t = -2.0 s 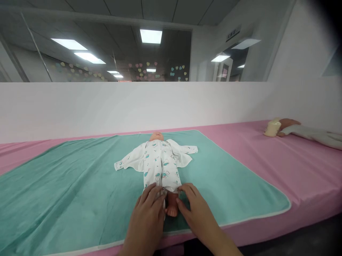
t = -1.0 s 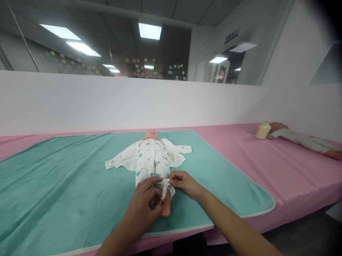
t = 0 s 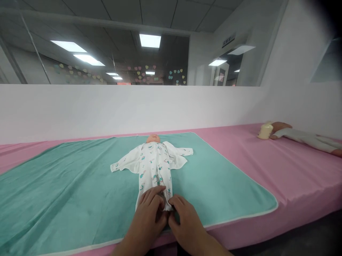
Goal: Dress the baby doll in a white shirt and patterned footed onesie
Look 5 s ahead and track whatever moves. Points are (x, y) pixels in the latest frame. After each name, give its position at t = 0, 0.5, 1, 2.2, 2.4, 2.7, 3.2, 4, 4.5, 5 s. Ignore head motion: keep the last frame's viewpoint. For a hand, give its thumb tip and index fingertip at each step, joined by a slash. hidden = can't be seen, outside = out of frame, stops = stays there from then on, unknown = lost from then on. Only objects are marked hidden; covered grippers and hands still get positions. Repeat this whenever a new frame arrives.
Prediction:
white patterned baby pants: (155, 173) (155, 177) (156, 179) (157, 180) (156, 180) (156, 181) (156, 179) (155, 183) stops
left hand: (161, 209)/(163, 212) (149, 210)/(157, 208) (146, 221)/(147, 213) (146, 211)/(149, 205) (138, 204)/(142, 199) (141, 203)/(139, 210) (136, 216)/(145, 203) (127, 233)/(140, 220) (158, 211)/(163, 211) (150, 218)/(164, 213)
right hand: (175, 215)/(170, 212) (171, 223)/(168, 215) (178, 215)/(179, 217) (177, 231)/(169, 225) (165, 230)/(160, 223) (151, 215)/(151, 209) (151, 216)/(148, 208) (161, 233)/(156, 225) (171, 215)/(171, 214) (178, 223)/(173, 219)

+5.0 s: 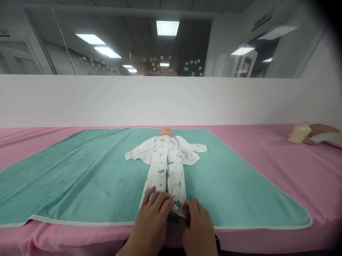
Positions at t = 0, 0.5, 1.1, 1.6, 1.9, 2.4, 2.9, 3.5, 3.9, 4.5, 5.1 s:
left hand: (162, 209)/(176, 206) (146, 165)/(153, 163) (159, 161)/(164, 157) (157, 162)/(157, 164) (155, 165)/(151, 168) (141, 160)/(150, 159) (134, 148)/(138, 149) (140, 148)/(145, 145) (142, 149)/(146, 145) (161, 165)/(169, 163) (156, 158)/(158, 157)
right hand: (188, 218)/(184, 213) (186, 167)/(181, 164) (173, 162)/(167, 159) (174, 167)/(167, 163) (174, 169)/(169, 169) (195, 149)/(190, 147) (192, 147)/(188, 142) (172, 166)/(163, 156) (171, 171)/(160, 167) (171, 162)/(172, 164) (172, 165)/(181, 166)

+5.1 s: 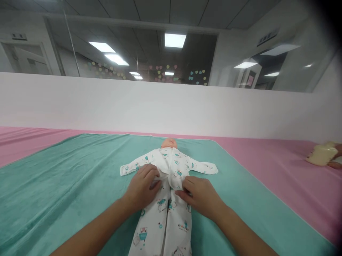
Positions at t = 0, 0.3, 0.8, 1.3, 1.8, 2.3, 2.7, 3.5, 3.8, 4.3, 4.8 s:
left hand: (158, 180)/(160, 179) (156, 178)/(158, 177) (157, 183)/(163, 185) (150, 168)/(153, 169) (159, 151)/(159, 151) (180, 146)/(183, 145) (165, 164)/(169, 158) (163, 176)/(168, 162) (163, 175)/(167, 161) (168, 186)/(169, 191) (168, 148)/(168, 149)
right hand: (179, 192)/(190, 194) (180, 196)/(191, 194) (179, 195)/(188, 201) (179, 194)/(188, 200) (179, 193)/(188, 200) (178, 195)/(186, 200) (187, 177)/(182, 173) (168, 162)/(164, 153) unknown

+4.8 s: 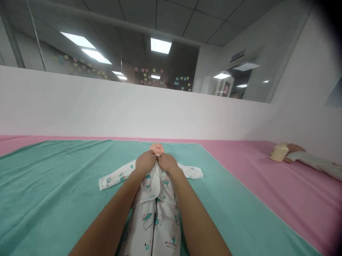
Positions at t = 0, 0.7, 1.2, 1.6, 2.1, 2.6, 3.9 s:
right hand: (159, 157)/(160, 160) (162, 151)/(162, 157) (162, 154)/(161, 159) (161, 156)/(162, 159) (161, 156)/(163, 158) (159, 156)/(160, 153) (159, 155)/(159, 155)

